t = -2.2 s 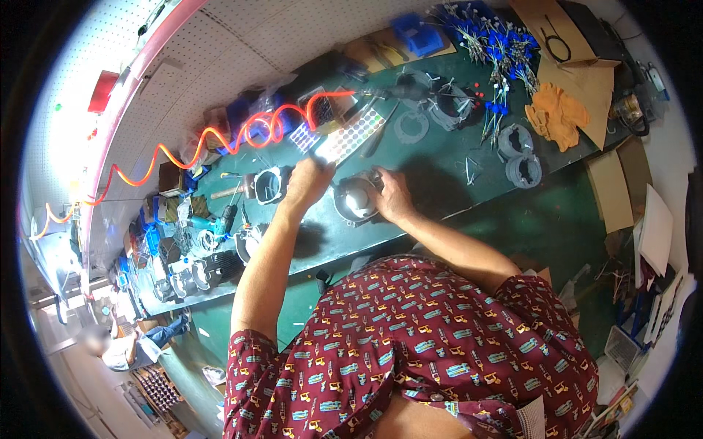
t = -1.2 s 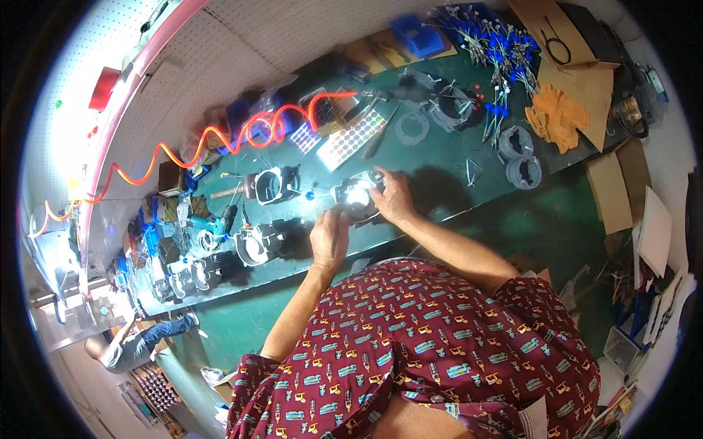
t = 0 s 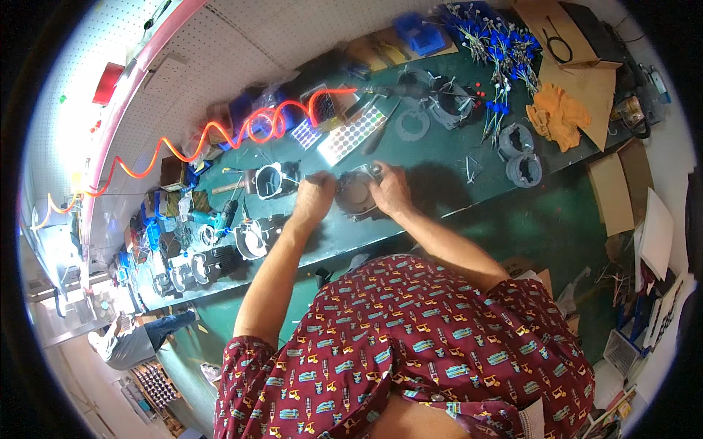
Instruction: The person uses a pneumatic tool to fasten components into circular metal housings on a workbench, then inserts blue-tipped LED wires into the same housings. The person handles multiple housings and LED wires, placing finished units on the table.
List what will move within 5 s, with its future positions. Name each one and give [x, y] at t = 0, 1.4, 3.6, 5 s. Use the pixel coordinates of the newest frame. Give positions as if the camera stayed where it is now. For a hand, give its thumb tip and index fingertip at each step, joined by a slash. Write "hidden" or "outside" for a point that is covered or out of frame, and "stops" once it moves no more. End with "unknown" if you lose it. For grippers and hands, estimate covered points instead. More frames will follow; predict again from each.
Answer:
slim metal hand tool: [319, 179] [240, 228] [237, 230] [196, 256]
left hand: [333, 180]/[329, 181] [245, 226]/[245, 226] [244, 229]/[245, 230] [198, 256]/[200, 255]
right hand: [369, 182]/[375, 164] [272, 221]/[269, 207] [271, 225]/[265, 217] [217, 251]/[211, 243]

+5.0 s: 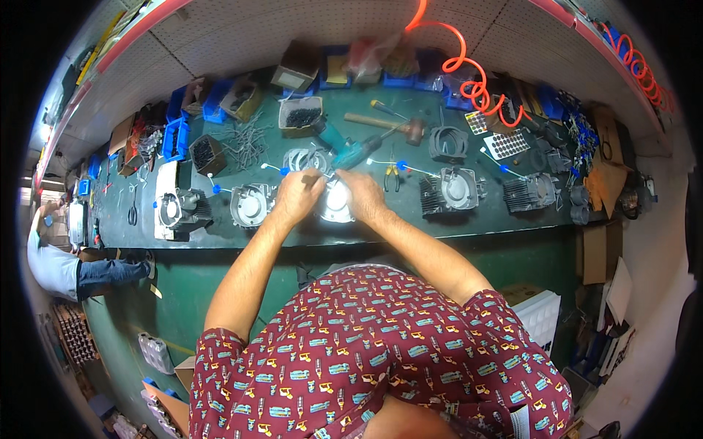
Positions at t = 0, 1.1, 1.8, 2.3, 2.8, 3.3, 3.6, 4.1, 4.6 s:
slim metal hand tool: [313, 180] [308, 177] [302, 198] [259, 211] [221, 202] [243, 179] [237, 217] [168, 219] [160, 209]
left hand: [322, 181]/[318, 181] [320, 179]/[316, 179] [316, 191]/[316, 187] [278, 194]/[278, 187] [232, 196]/[234, 195] [246, 181]/[242, 186] [241, 207]/[243, 201] [170, 206]/[175, 203] [161, 204]/[165, 204]
right hand: [348, 187]/[339, 173] [348, 186]/[337, 172] [348, 191]/[337, 176] [347, 186]/[343, 170] [265, 198]/[267, 174] [267, 192]/[266, 182] [270, 194]/[266, 184] [260, 190]/[261, 174] [187, 202]/[185, 182]

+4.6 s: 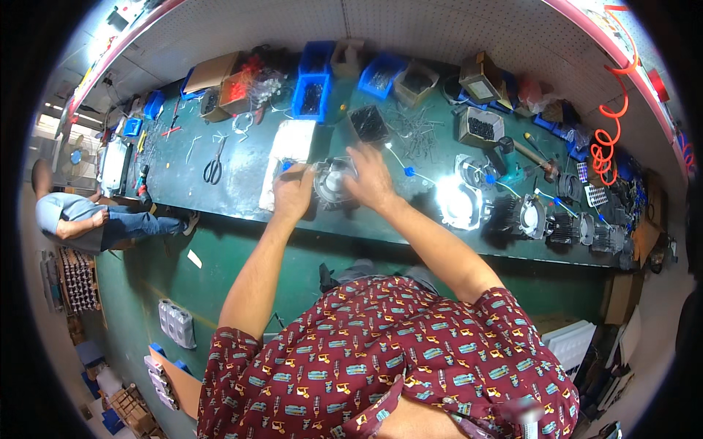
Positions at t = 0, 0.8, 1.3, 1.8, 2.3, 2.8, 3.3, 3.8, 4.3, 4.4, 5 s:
slim metal hand tool: [297, 175] [308, 194] [262, 188] [267, 148] [269, 134] stops
LED wire with blue plug: [287, 166] [287, 166] [287, 166] [287, 166] [287, 178] [288, 173] [288, 175] [313, 174] [320, 176] [318, 177] [301, 180]
left hand: [309, 170]/[309, 171] [316, 185]/[316, 179] [271, 172]/[272, 161] [266, 150]/[266, 144] [284, 183]/[290, 176] [288, 182]/[294, 172] [290, 177]/[297, 176] [329, 181]/[332, 175] [322, 177]/[328, 176] [317, 174]/[324, 174] [302, 180]/[310, 178]
right hand: [348, 176]/[351, 152] [350, 173]/[343, 161] [349, 171]/[345, 155] [297, 194]/[299, 186] [278, 185]/[278, 183] [271, 179]/[268, 176] [277, 182]/[271, 185] [284, 202]/[286, 215] [348, 170]/[361, 161] [357, 167]/[374, 157] [344, 169]/[357, 161]

